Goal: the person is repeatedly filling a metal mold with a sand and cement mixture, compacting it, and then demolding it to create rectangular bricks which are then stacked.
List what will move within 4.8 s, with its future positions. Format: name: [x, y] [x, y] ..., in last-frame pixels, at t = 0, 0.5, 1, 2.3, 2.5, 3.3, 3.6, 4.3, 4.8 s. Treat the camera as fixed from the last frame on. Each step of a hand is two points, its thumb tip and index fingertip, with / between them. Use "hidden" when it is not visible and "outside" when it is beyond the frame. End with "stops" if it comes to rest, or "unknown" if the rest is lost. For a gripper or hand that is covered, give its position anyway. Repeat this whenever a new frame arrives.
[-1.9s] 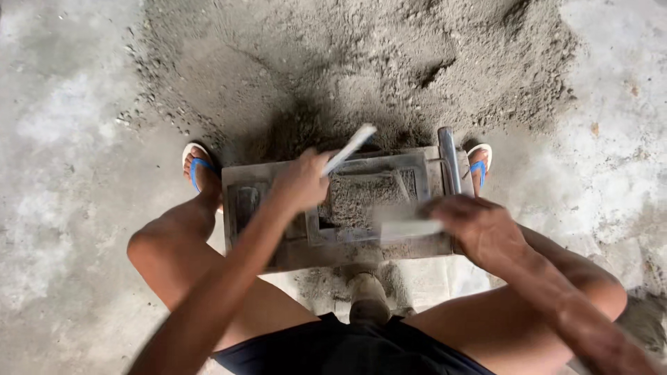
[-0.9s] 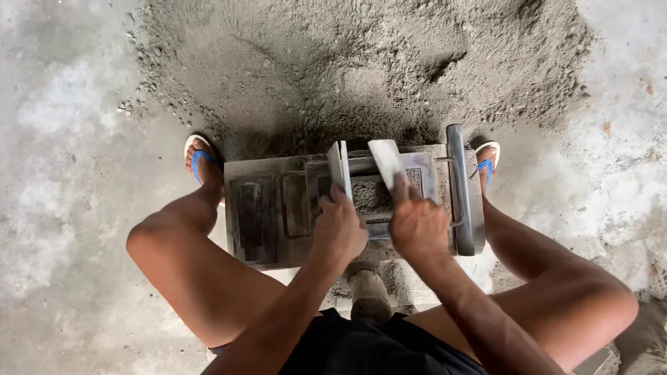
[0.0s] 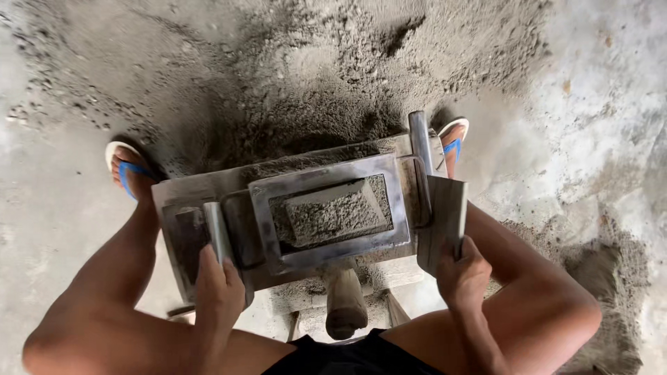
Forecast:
metal scraper plate: [217, 234] [310, 78] [293, 101] stops
metal scraper plate: [444, 221] [335, 66] [349, 85] stops
steel pipe: [422, 167] [422, 167] [422, 167] hidden hidden [423, 181] [426, 179] [382, 291] [394, 286]
wooden press block: hidden hidden hidden [154, 357] [81, 374] [356, 219] [351, 215] [337, 224] [332, 210]
left hand: [230, 260]/[215, 245] [296, 111]/[296, 88] [228, 205]/[238, 206] [192, 335]/[170, 335] outside/[59, 370] [397, 236]/[372, 195] [389, 233]/[370, 197] [316, 267]/[290, 198] [303, 249]/[290, 191]
right hand: [446, 242]/[451, 264] [352, 109]/[357, 82] [420, 182]/[418, 184] [123, 360]/[128, 347] outside [413, 169]/[426, 160] [417, 171]/[429, 166] [353, 276]/[363, 285] [353, 250]/[366, 267]

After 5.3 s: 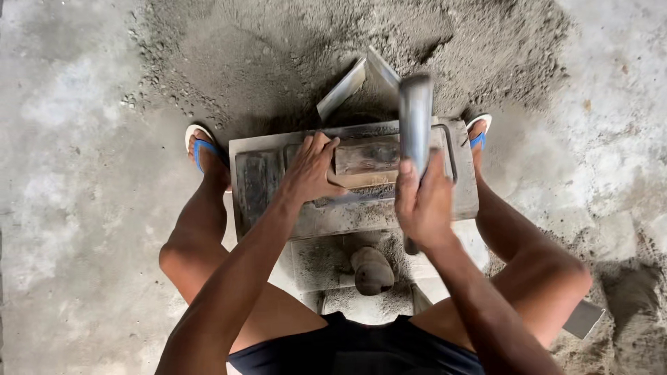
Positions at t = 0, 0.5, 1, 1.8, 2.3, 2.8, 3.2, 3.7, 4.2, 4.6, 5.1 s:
steel pipe: [415, 161] [402, 199] [403, 176] [461, 187] [436, 143] stops
wooden press block: [367, 161] [367, 160] [362, 166] [368, 168] [368, 163] [224, 155] [227, 291] [221, 286] stops
left hand: [344, 191]/[336, 141] [347, 193]/[339, 139] [344, 195]/[338, 143] [388, 183]/[378, 150] [389, 176]/[379, 147] [214, 192]/[191, 148] [206, 312]/[187, 300] [167, 184]/[153, 167] [372, 152]/[376, 128] [443, 149]/[424, 115] [631, 246]/[587, 235]
right hand: [410, 163]/[408, 158] [388, 160]/[386, 188] [398, 175]/[397, 178] [456, 150]/[458, 176] [420, 159]/[406, 143] [220, 178]/[201, 135] [207, 314]/[195, 289] [196, 215]/[171, 187] [385, 126]/[393, 104] [506, 137]/[490, 138] [558, 289]/[570, 285]

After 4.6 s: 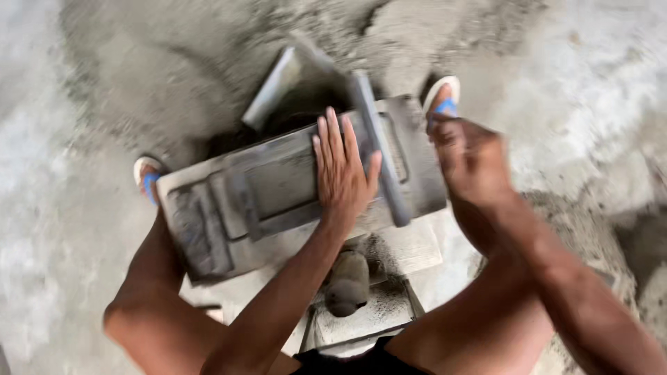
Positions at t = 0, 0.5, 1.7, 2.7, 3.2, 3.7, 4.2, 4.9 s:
wide steel scraper plate: hidden hidden [594, 312] [344, 187] [203, 210] [318, 170] [308, 121] [292, 173]
left hand: [379, 152]/[346, 118] [634, 219]/[582, 207] [658, 242]/[630, 223] [262, 178]/[259, 148] [187, 183]/[184, 151] [261, 170]/[252, 143] [257, 170]/[250, 142] [235, 182]/[234, 152]
right hand: [441, 132]/[426, 134] [565, 259]/[578, 252] [568, 307]/[576, 318] [362, 190]/[373, 178] [256, 195]/[275, 157] [342, 164]/[399, 122] [340, 128]/[351, 105] [313, 174]/[337, 168]

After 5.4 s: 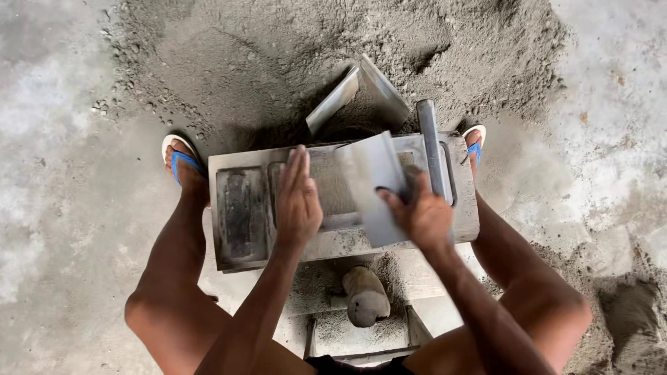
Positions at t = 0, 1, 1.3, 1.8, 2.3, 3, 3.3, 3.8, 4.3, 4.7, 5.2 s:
dark press plate with grip: [241, 216] [241, 216] [241, 216] [241, 216] [241, 216] [241, 216] [241, 216] [242, 214] [229, 205] [357, 182] [370, 181]
wide steel scraper plate: [375, 187] [436, 182] [389, 182] [441, 191] [645, 315] [567, 321] stops
left hand: [308, 179]/[306, 151] [321, 177]/[319, 151] [280, 183]/[284, 149] [342, 183]/[347, 151] [625, 286]/[625, 271] [516, 141]/[523, 123] [436, 100]/[441, 78] [251, 179]/[220, 189] [244, 191]/[214, 200] [381, 199]/[365, 168] [393, 196]/[379, 170]
right hand: [376, 196]/[407, 172] [436, 191]/[461, 186] [389, 190]/[419, 185] [456, 185]/[488, 170] [639, 333]/outside [478, 228]/[475, 209] [458, 134]/[458, 139] [339, 151]/[324, 142] [438, 186]/[431, 173] [458, 193]/[449, 197] [463, 189]/[452, 191]

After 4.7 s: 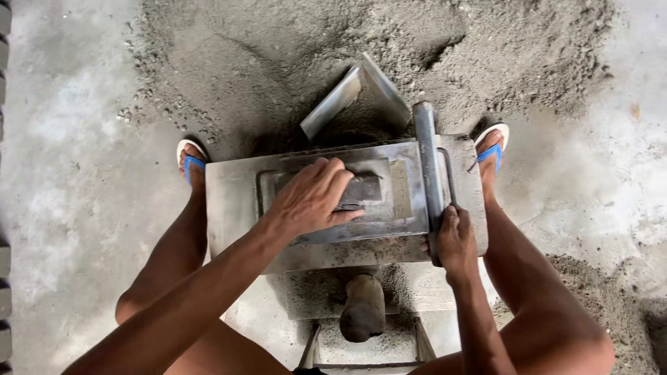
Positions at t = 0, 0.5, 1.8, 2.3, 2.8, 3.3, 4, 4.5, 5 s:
steel pipe: [430, 182] [429, 182] [377, 220] [370, 240] [368, 237] [356, 231] [370, 242] [479, 206] [459, 189]
dark press plate with grip: [339, 194] [357, 191] [342, 194] [350, 198] stops
left hand: [360, 213]/[345, 180] [377, 209]/[364, 180] [336, 228]/[320, 168] [341, 226]/[320, 168] [337, 231]/[321, 172] [338, 229]/[321, 172] [340, 228]/[322, 170] [265, 168]/[271, 184] [261, 164]/[271, 181]
right hand: [450, 207]/[445, 209] [455, 203]/[447, 203] [345, 214]/[347, 221] [344, 210]/[347, 219] [348, 225]/[356, 229] [332, 219]/[345, 233] [353, 216]/[355, 235] [463, 185]/[483, 201] [462, 166]/[464, 152]

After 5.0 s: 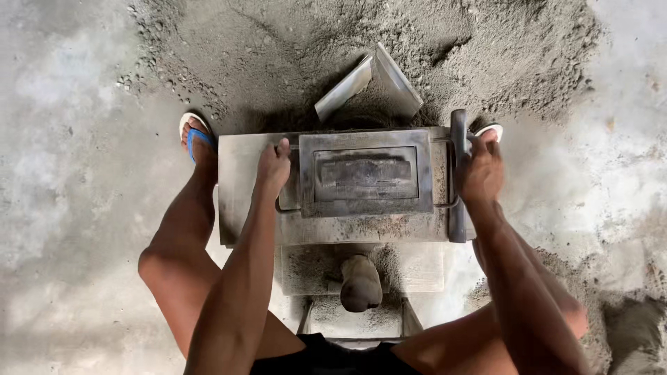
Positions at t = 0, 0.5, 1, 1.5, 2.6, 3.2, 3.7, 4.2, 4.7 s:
metal brick mold with handles: [366, 173] [370, 201] [364, 213] [375, 302] [359, 271] stops
dark press plate with grip: [366, 173] [370, 201] [362, 217] [375, 315] [379, 307] [276, 215] [243, 189] stops
gray cement brick: hidden hidden hidden hidden hidden [365, 306] [365, 306] [366, 300] [367, 251]
left hand: [280, 139]/[285, 157] [284, 202]/[294, 214] [325, 139]/[306, 151] [295, 266]/[296, 283] [396, 340]/[389, 301] [286, 213]/[266, 201] [257, 184]/[223, 180] [301, 264]/[318, 273] [262, 218]/[290, 212]
right hand: [464, 156]/[468, 144] [426, 142]/[423, 141] [451, 237]/[442, 234] [462, 267]/[446, 282] [426, 343]/[424, 319] [287, 208]/[277, 195] [277, 188]/[262, 166] [428, 285]/[422, 283] [416, 221]/[402, 222]

